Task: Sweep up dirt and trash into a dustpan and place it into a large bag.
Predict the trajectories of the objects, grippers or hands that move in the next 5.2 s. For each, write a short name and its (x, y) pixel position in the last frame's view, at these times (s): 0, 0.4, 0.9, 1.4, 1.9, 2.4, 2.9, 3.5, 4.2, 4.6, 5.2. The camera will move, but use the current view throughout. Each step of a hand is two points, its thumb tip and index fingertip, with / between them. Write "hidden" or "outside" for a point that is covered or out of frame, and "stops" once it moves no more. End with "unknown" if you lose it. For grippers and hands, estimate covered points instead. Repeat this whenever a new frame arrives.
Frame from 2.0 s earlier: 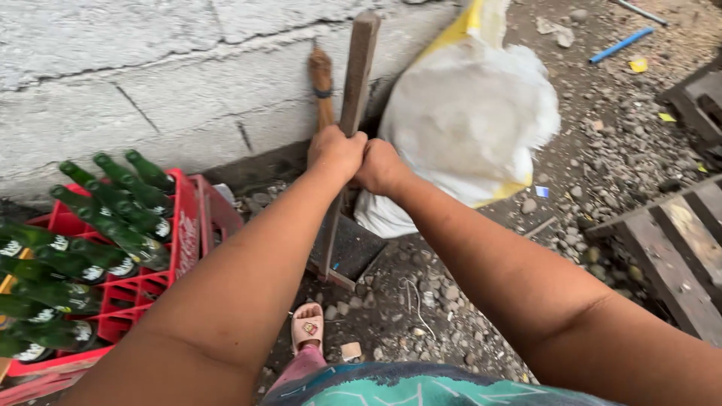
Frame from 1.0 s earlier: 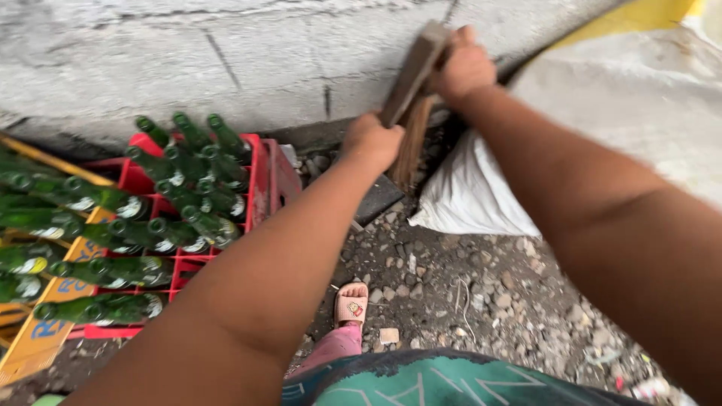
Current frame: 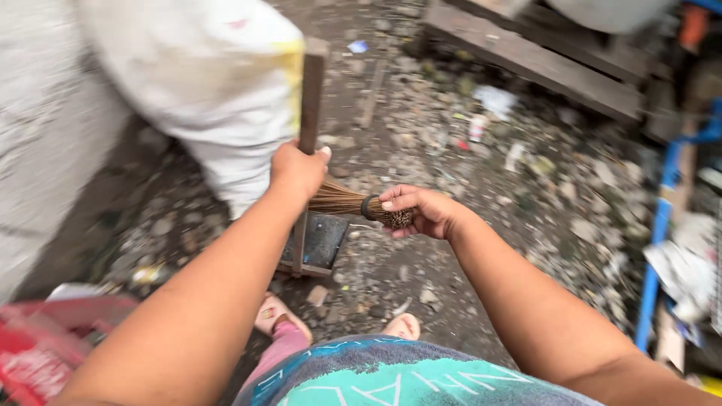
dark dustpan with long wooden handle: (314, 237) (479, 201) (520, 110) (512, 74) (513, 73) (524, 69) (514, 42) (498, 39) (509, 31) (541, 50) (549, 113)
brown stick broom: (344, 202) (560, 188) (616, 130) (606, 106) (578, 90) (572, 72) (594, 61) (566, 30) (561, 62) (599, 111) (637, 152)
crumpled white tissue: (494, 100) (494, 100) (494, 100) (494, 100) (494, 100) (494, 100) (494, 100) (445, 89) (442, 111) (454, 113) (440, 159)
small white and red bottle: (477, 127) (477, 127) (477, 127) (477, 127) (477, 127) (442, 113) (429, 96) hidden hidden hidden hidden
left hand: (328, 152)/(319, 156) (480, 139)/(468, 137) (537, 52)/(541, 46) (531, 23)/(538, 21) outside outside outside outside (516, 11)/(506, 13) (518, 29)/(513, 28) (515, 86)/(510, 89)
right hand: (387, 206)/(383, 200) (561, 216)/(557, 218) (607, 171)/(591, 168) (585, 145)/(582, 146) (561, 127)/(562, 131) (613, 137)/(594, 124) (585, 103)/(591, 102) (594, 91)/(586, 78) (581, 133)/(579, 120) (593, 163)/(597, 155) (665, 205)/(656, 187)

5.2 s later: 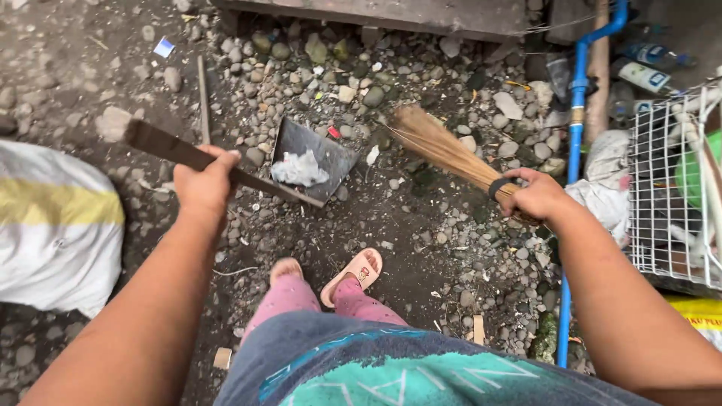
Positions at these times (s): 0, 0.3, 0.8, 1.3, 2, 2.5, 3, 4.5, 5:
dark dustpan with long wooden handle: (307, 164) (291, 217) (261, 247) (235, 274) (240, 262) (245, 258) (221, 272) (377, 299) (547, 374)
brown stick broom: (457, 158) (404, 181) (344, 186) (303, 243) (329, 178) (339, 176) (293, 251) (467, 327) outside
crumpled white tissue: (299, 169) (284, 214) (274, 232) (279, 235) (289, 223) (292, 217) (275, 235) (370, 228) (467, 265)
small white and red bottle: hidden hidden hidden hidden hidden hidden hidden (354, 225) (475, 271)
small red wrapper: (334, 132) (334, 132) (334, 132) (334, 132) (316, 157) (304, 174) (281, 190) (368, 194) (462, 231)
narrow white plastic scrap: (372, 155) (370, 182) hidden hidden hidden hidden hidden hidden hidden
left hand: (236, 153)/(229, 161) (228, 202)/(221, 206) (207, 207)/(199, 212) (209, 211)/(202, 206) (218, 214)/(210, 212) (226, 209)/(221, 201) (192, 239)/(187, 236) (345, 288)/(335, 291) (508, 331)/(499, 340)
right hand: (508, 212)/(503, 181) (433, 232)/(434, 204) (402, 228)/(394, 197) (373, 268)/(353, 244) (377, 203)/(367, 187) (383, 208)/(373, 189) (367, 285)/(345, 254) outside/(529, 389) outside

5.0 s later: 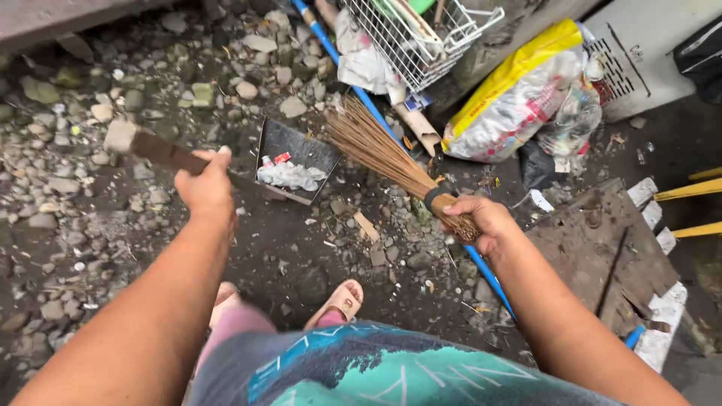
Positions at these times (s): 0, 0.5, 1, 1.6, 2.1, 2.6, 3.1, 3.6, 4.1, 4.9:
dark dustpan with long wooden handle: (291, 165) (315, 131) (296, 105) (299, 99) (310, 102) (312, 87) (336, 94) (390, 149) (463, 186) (525, 236)
brown stick broom: (395, 167) (390, 131) (360, 101) (364, 75) (364, 91) (392, 54) (423, 77) (475, 158) (550, 237) (544, 265)
crumpled white tissue: (293, 176) (315, 141) (297, 113) (301, 105) (314, 108) (317, 95) (340, 102) (390, 159) (459, 195) (524, 244)
small white and red bottle: (267, 162) (293, 127) hidden hidden (294, 93) (294, 90) (317, 96) (371, 146) (445, 177) (512, 232)
small red wrapper: (282, 158) (308, 120) (298, 102) (289, 84) (307, 89) (304, 82) (329, 88) (390, 141) (471, 178) (528, 232)
left hand: (227, 151)/(221, 160) (278, 98)/(273, 107) (280, 72)/(271, 82) (276, 58)/(263, 64) (277, 73)/(270, 77) (264, 75)/(266, 86) (297, 76)/(300, 94) (354, 127)/(352, 140) (428, 156)/(420, 168) (496, 222)/(490, 233)
right hand: (449, 207)/(446, 202) (425, 171)/(427, 162) (383, 124)/(388, 113) (402, 104)/(401, 88) (424, 122)/(416, 97) (449, 63)/(442, 66) (459, 69)/(448, 84) (509, 179)/(492, 180) (562, 260)/(554, 261) (554, 295)/(554, 297)

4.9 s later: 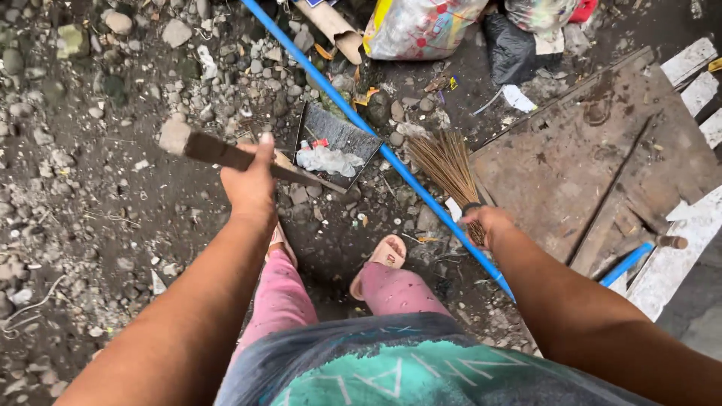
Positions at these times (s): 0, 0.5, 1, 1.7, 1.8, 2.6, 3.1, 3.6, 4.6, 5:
dark dustpan with long wooden handle: (331, 150) (360, 169) (357, 118) (465, 77) (476, 75) (450, 54) (493, 58) (494, 87) stops
brown stick broom: (453, 180) (460, 165) (486, 163) (562, 164) (540, 155) (542, 155) (604, 140) (614, 175) (557, 110) (507, 137)
crumpled white tissue: (329, 161) (359, 180) (352, 131) (461, 86) (473, 83) (445, 62) (492, 66) (488, 91) (484, 97) (481, 97)
small white and red bottle: (306, 147) (335, 164) (332, 107) hidden hidden hidden hidden hidden hidden hidden
small red wrapper: (320, 143) (350, 163) (349, 109) (474, 69) (484, 65) (447, 40) hidden hidden hidden hidden
crumpled clear plastic wrapper: hidden hidden hidden hidden (547, 145) (547, 145) (547, 145) (547, 145) (479, 107) (479, 108)
left hand: (270, 135)/(265, 153) (294, 154)/(289, 172) (306, 82)/(298, 99) outside outside (364, 13)/(348, 12) outside outside (531, 12)/(522, 5) (526, 16)/(518, 9)
right hand: (462, 218)/(466, 219) (463, 211)/(472, 201) (493, 201)/(499, 200) (561, 203)/(558, 204) (556, 201)/(553, 198) (567, 179)/(562, 179) (630, 185)/(621, 184) (612, 205)/(619, 208) (567, 178)/(575, 162) (520, 195)/(532, 177)

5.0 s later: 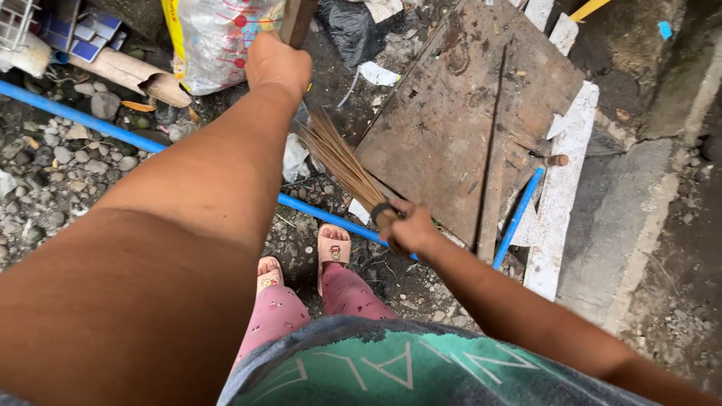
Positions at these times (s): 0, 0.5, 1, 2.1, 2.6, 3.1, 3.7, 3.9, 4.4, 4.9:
dark dustpan with long wooden handle: (296, 141) (299, 144) (301, 141) (273, 171) (285, 175) (285, 165) (263, 139) (263, 139) (251, 148) (261, 139)
brown stick broom: (350, 175) (384, 173) (335, 205) (328, 215) (346, 236) (362, 248) (351, 244) (329, 221) (303, 190) (316, 216)
crumpled white tissue: (294, 158) (295, 158) (278, 185) (261, 178) (269, 176) (269, 168) (246, 141) (247, 142) (240, 149) (244, 142)
crumpled clear plastic wrapper: (321, 136) (320, 140) (321, 137) hidden (313, 162) (296, 140) (274, 113) (275, 114) hidden hidden
white paper scrap: (359, 211) (359, 211) (359, 211) (359, 211) (352, 200) (344, 186) (337, 174) (336, 174) (330, 168) (330, 168)
left hand: (295, 57)/(285, 47) (289, 66)/(283, 57) (288, 95)/(277, 88) (306, 110)/(308, 100) (307, 115)/(311, 105) (309, 106)/(314, 96) (288, 53)/(294, 46) (292, 52)/(294, 43) (290, 54)/(295, 45) (287, 58)/(290, 48)
right hand: (383, 236)/(393, 204) (409, 228)/(409, 201) (383, 285)/(384, 240) (346, 318)/(363, 280) (346, 273)/(350, 267) (359, 311)/(376, 292) (342, 325)/(371, 300) (318, 269)/(332, 254) (317, 304)/(342, 258) (306, 274)/(325, 251)

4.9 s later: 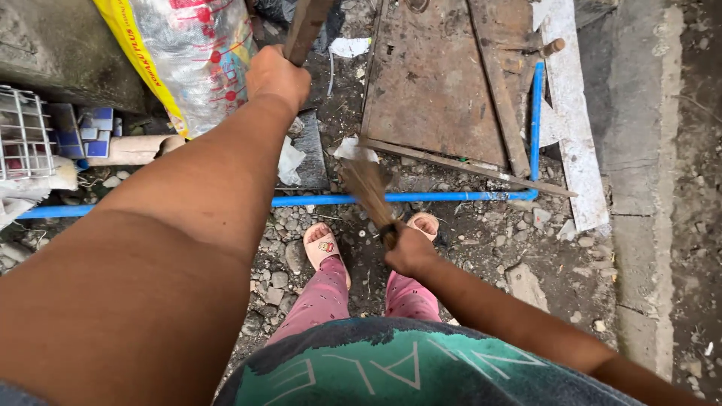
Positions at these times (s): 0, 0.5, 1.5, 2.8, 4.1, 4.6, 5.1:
dark dustpan with long wooden handle: (302, 152) (301, 143) (298, 154) (304, 157) (319, 97) (335, 60) (332, 61)
brown stick broom: (372, 197) (330, 194) (322, 188) (389, 208) (425, 66) outside (379, 85)
crumpled white tissue: (290, 161) hidden hidden hidden (297, 85) hidden hidden
white paper scrap: (354, 149) (354, 149) (354, 149) (354, 149) (326, 134) (333, 109) hidden
white paper wrapper: (350, 46) (350, 46) (350, 46) (350, 46) (350, 46) (350, 46) (356, 30)
left hand: (296, 69)/(292, 60) (292, 87)/(289, 75) (286, 122)/(276, 104) (292, 92)/(284, 83) (284, 11)/(252, 28) outside outside
right hand: (389, 249)/(393, 224) (373, 251)/(375, 221) (359, 213)/(365, 199) (404, 210)/(402, 212) (452, 100)/(448, 105) (446, 20)/(450, 7) (446, 95)/(428, 90)

